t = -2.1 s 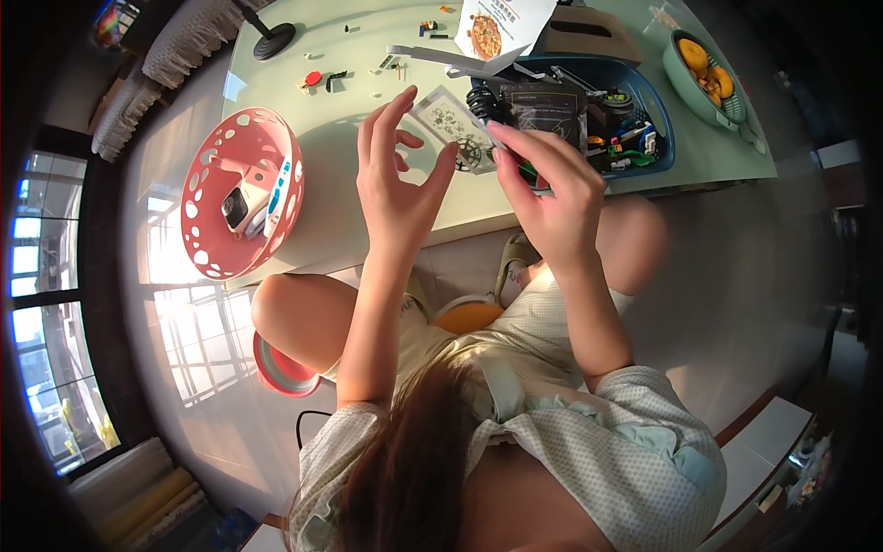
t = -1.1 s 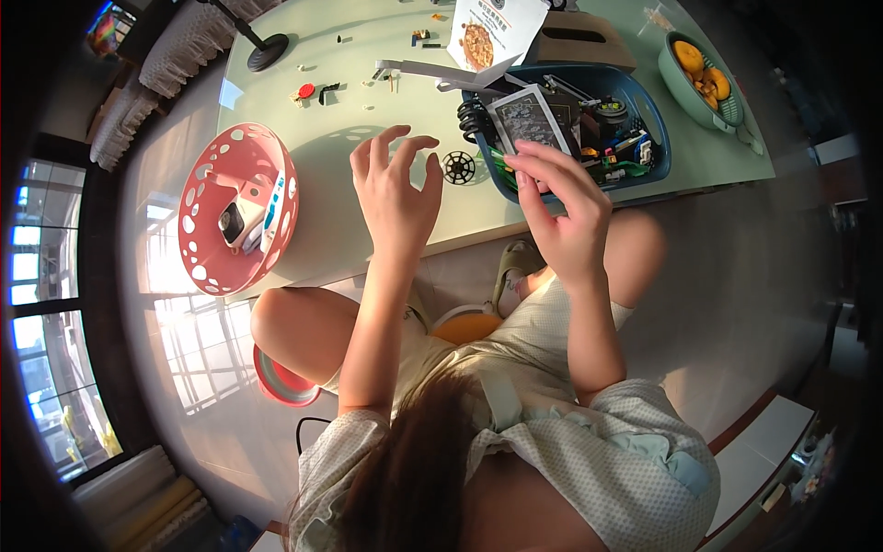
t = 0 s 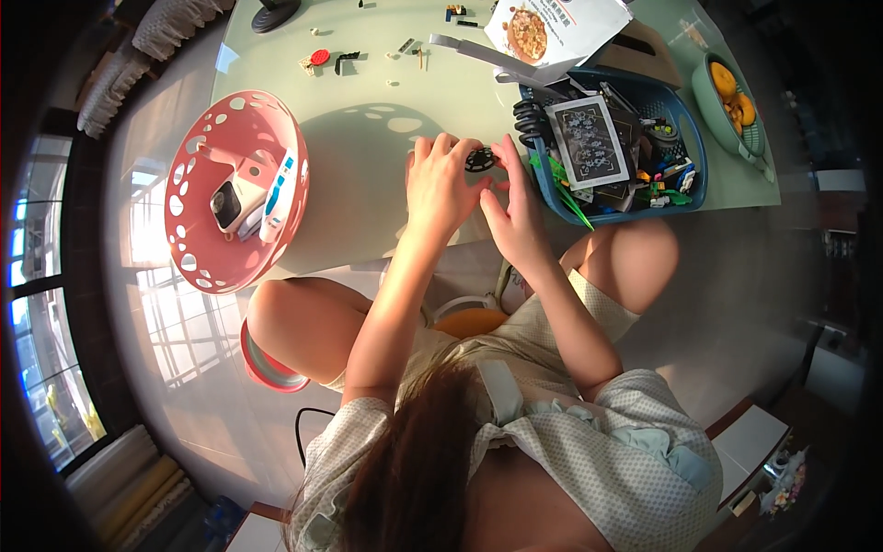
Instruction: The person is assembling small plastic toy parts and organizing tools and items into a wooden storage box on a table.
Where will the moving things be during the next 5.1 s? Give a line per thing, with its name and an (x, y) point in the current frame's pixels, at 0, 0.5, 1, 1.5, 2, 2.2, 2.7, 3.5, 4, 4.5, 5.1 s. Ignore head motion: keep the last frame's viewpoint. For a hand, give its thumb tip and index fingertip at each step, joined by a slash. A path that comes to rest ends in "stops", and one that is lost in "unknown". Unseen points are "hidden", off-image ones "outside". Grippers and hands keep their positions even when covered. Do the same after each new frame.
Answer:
black spoked toy wheel: (479, 160) (448, 183) (559, 170) hidden hidden hidden hidden hidden hidden hidden hidden
round red toy piece: (319, 58) (319, 58) (319, 58) (319, 58) (319, 58) (319, 58) (319, 58) (319, 58) hidden hidden (412, 170)
flat beige toy plate: (406, 46) (406, 46) (406, 46) (406, 46) (406, 46) (406, 46) (406, 46) (351, 64) (326, 75) (363, 100) hidden
yellow, blue and black brick piece: (455, 11) (455, 11) (455, 11) (455, 11) (455, 11) (455, 11) (455, 11) hidden hidden hidden (443, 150)
left hand: (483, 180)/(475, 149) (433, 190)/(431, 182) (518, 179)/(523, 163) (628, 135)/(638, 130) (599, 135)/(615, 124) (562, 144)/(577, 133) (416, 156)/(413, 132) (372, 40)/(337, 21) (371, 48)/(343, 33) (410, 98)/(408, 70) (394, 149)/(402, 119)
right hand: (484, 192)/(505, 136) (462, 209)/(458, 164) (561, 211)/(569, 162) (634, 173)/(658, 134) (636, 176)/(648, 143) (609, 184)/(616, 151) (450, 199)/(432, 160) (449, 28)/(465, 7) (428, 46)/(425, 30) (423, 97)/(415, 84) (459, 144)/(449, 132)

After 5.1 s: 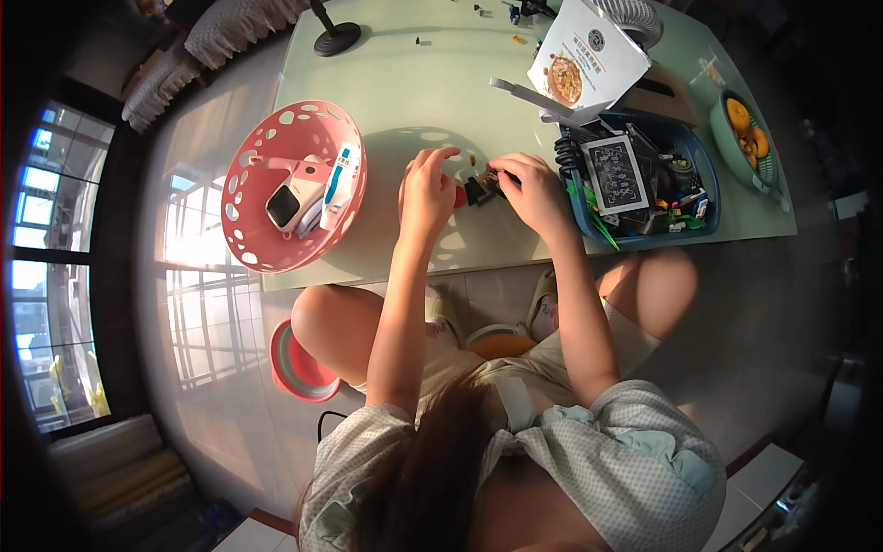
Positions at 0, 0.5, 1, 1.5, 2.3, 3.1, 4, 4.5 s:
round red toy piece: (459, 196) (456, 192) (461, 188) (460, 196) (465, 187) (616, 160) hidden hidden
flat beige toy plate: hidden hidden hidden (442, 186) (434, 187) (569, 151) (635, 131) hidden
left hand: (444, 177)/(453, 150) (455, 202)/(441, 164) (458, 200)/(456, 171) (442, 197)/(439, 176) (432, 197)/(425, 184) (553, 166)/(545, 144) (630, 138)/(629, 127) (481, 170)/(480, 163)
right hand: (502, 176)/(494, 165) (474, 167)/(473, 155) (473, 195)/(471, 180) (470, 206)/(460, 191) (460, 194)/(459, 183) (608, 166)/(619, 152) (660, 153)/(666, 139) (584, 184)/(587, 174)

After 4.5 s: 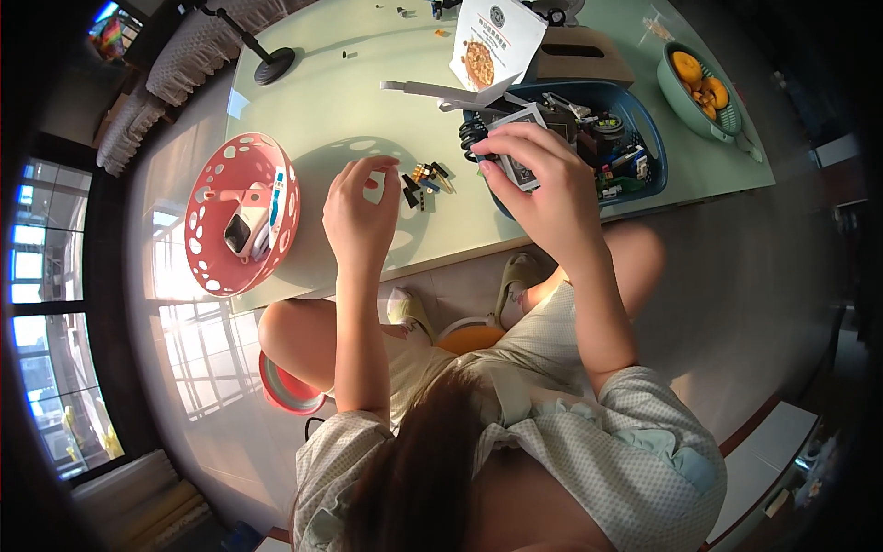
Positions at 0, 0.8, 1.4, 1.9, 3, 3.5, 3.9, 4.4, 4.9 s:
yellow, blue and black brick piece: (425, 172) (425, 172) (417, 172) (415, 165) (424, 159) (629, 101) hidden hidden hidden
left hand: (393, 171)/(393, 165) (403, 178)/(407, 159) (401, 178)/(398, 175) (406, 188)/(403, 183) (402, 182)/(401, 174) (579, 124)/(580, 116) (572, 105)/(575, 93) (449, 145)/(450, 136) (412, 218)/(398, 191)
right hand: (486, 166)/(486, 154) (446, 202)/(442, 161) (436, 185)/(431, 169) (431, 176)/(429, 164) (444, 176)/(443, 155) (629, 123)/(635, 108) (617, 109)/(617, 98) (566, 139)/(563, 125) (416, 230)/(408, 209)

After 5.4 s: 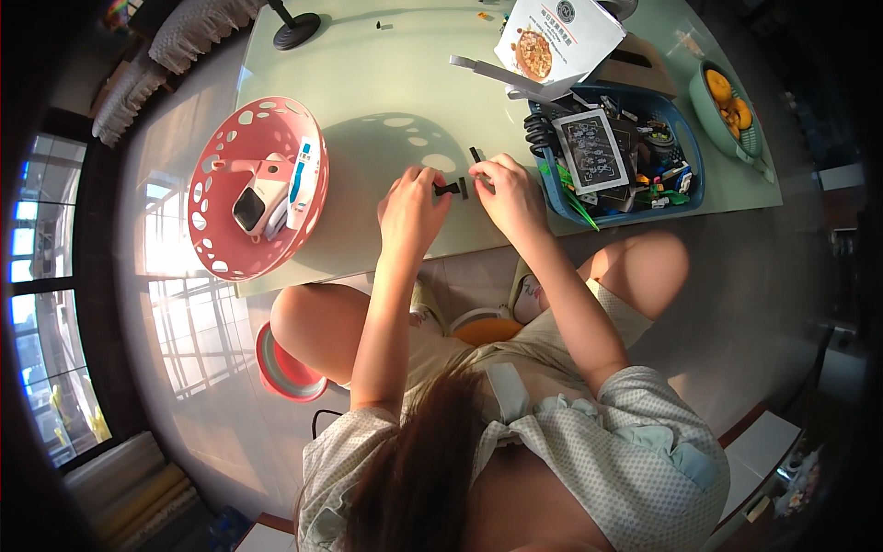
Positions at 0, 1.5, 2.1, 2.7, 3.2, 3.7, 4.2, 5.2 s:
black angled toy piece: (446, 188) (421, 172) (406, 164) (425, 178) (424, 175) (408, 175) (411, 181) (662, 114)
thin black toy bar: (476, 157) (477, 154) (478, 157) (467, 164) (462, 167) (448, 179) (446, 178) (690, 124)
left hand: (444, 195)/(438, 183) (424, 182)/(422, 156) (403, 174)/(391, 161) (426, 188)/(418, 177) (421, 185)/(417, 172) (406, 188)/(394, 177) (409, 186)/(401, 171) (640, 118)/(642, 102)
right hand: (478, 184)/(476, 174) (477, 161)/(476, 140) (476, 161)/(480, 146) (463, 170)/(465, 157) (458, 173)/(461, 165) (445, 186)/(441, 168) (442, 186)/(437, 173) (690, 126)/(688, 113)

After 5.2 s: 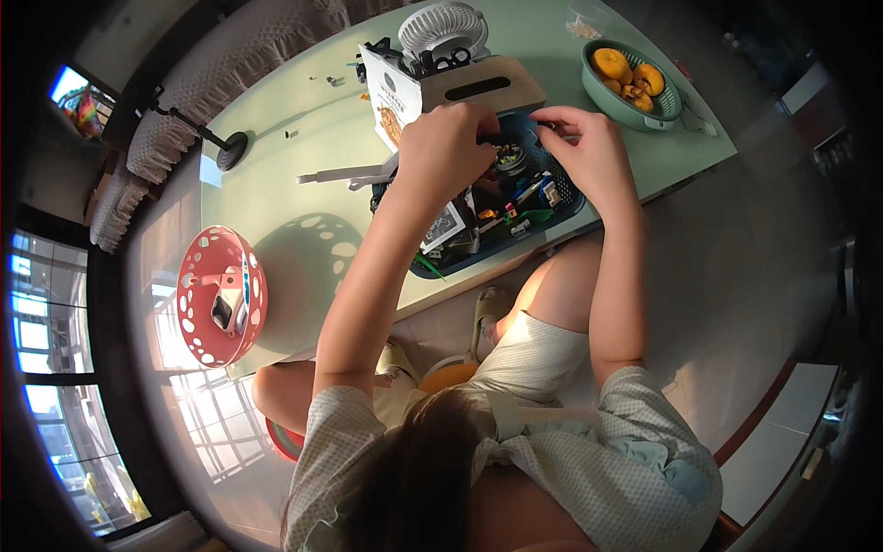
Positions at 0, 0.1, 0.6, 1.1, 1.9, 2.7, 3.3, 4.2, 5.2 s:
black toy brick airplane: hidden hidden hidden (363, 55) (363, 55) (382, 52) (307, 109) stops
multicolored toy brick cluster: hidden hidden hidden hidden hidden (403, 107) (403, 107) (403, 107) (423, 108)
left hand: (482, 150)/(486, 130) (483, 149)/(488, 133) (454, 158)/(453, 147) (370, 240)/(369, 230) (290, 168)/(282, 149) (303, 137)/(309, 128) (317, 98)/(319, 84) (315, 126)/(326, 111) (328, 141)/(335, 123)
right hand: (539, 131)/(537, 117) (535, 133)/(533, 123) (534, 137)/(530, 111) (441, 221)/(432, 191) (322, 100)/(314, 84) (375, 77)/(379, 62) (349, 78)/(351, 76) (339, 86)/(332, 93) (395, 97)/(399, 77)

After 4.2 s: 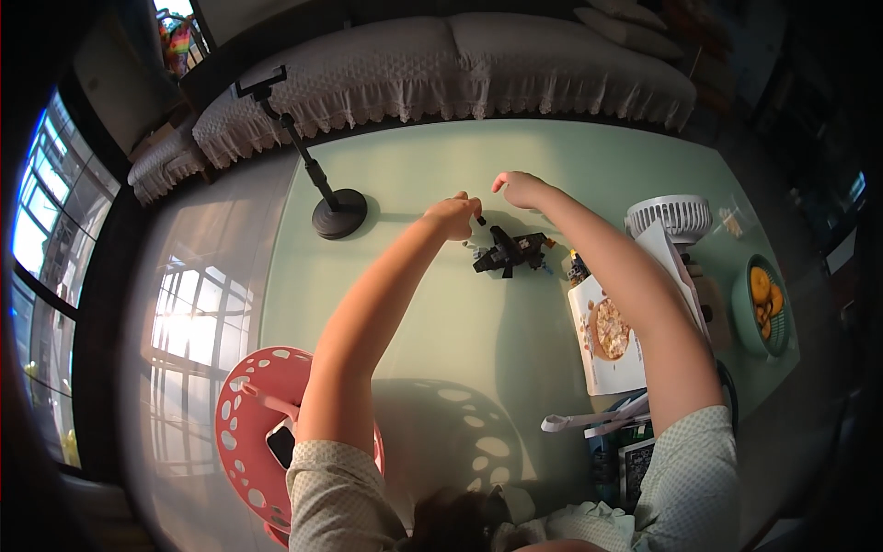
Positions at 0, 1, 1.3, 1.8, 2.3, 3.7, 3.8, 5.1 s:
black toy brick airplane: (510, 251) (510, 251) (510, 251) (480, 445) stops
small blue and black toy assembly: (538, 259) (538, 259) (506, 289) (484, 392) (484, 401) stops
multicolored toy brick cluster: (577, 266) (580, 263) (529, 290) (510, 379) (513, 367) (497, 366) (497, 366) hidden
left hand: (455, 231)/(472, 216) (474, 264)/(484, 242) (477, 309)/(490, 284) (454, 378)/(465, 368) (433, 380)/(447, 349) (449, 365)/(449, 353) (450, 360)/(448, 348) (684, 388)/(696, 361)
right hand: (504, 197)/(489, 198) (551, 233)/(556, 207) (500, 261)/(508, 255) (487, 361)/(475, 346) (503, 370)/(481, 346) (493, 344)/(478, 340) (492, 338)/(477, 334) (715, 374)/(714, 361)

